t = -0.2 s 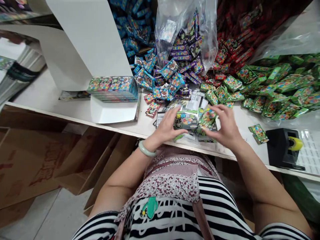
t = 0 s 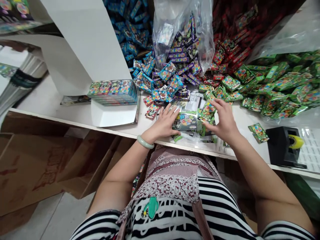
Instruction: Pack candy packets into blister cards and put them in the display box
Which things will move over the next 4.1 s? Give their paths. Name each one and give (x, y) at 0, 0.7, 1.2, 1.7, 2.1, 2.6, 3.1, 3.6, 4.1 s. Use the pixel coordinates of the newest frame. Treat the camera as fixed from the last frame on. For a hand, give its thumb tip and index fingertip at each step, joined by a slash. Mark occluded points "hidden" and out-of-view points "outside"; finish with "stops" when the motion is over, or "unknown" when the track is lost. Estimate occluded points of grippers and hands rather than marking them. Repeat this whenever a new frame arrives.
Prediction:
black and green blister card: (186, 121) (181, 125) (180, 126) (175, 120) (172, 117) (169, 119) (170, 123) (176, 129) (177, 125)
green candy packet: (207, 113) (203, 120) (200, 125) hidden hidden hidden hidden hidden hidden
red candy packet: hidden hidden hidden hidden (214, 82) (202, 109) (199, 115) (193, 129) hidden
left hand: (179, 133)/(180, 110) (176, 137)/(176, 111) (176, 138)/(175, 114) (173, 134)/(169, 109) (170, 130)/(165, 106) (169, 135)/(163, 110) (171, 138)/(166, 112) (173, 143)/(172, 116) (176, 139)/(172, 113)
right hand: (205, 121)/(210, 100) (203, 128)/(198, 110) (192, 136)/(191, 113) (216, 84)/(219, 74) (221, 77)/(221, 85) (203, 115)/(203, 113) (198, 121)/(200, 107) (196, 137)/(189, 123) (188, 130)/(185, 118)

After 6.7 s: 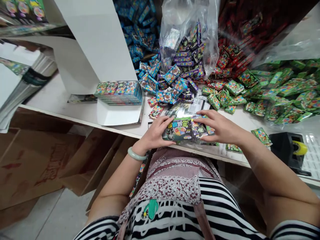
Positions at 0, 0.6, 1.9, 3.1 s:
black and green blister card: (179, 129) (174, 123) (168, 125) (177, 129)
blue candy packet: (179, 87) (179, 87) (195, 118) (193, 127)
left hand: (176, 144)/(175, 116) (174, 139)/(167, 112) (168, 139)/(161, 114) (175, 143)/(172, 118)
right hand: (200, 137)/(192, 122) (188, 114)/(185, 105) (198, 126)/(191, 112) (190, 139)/(185, 121)

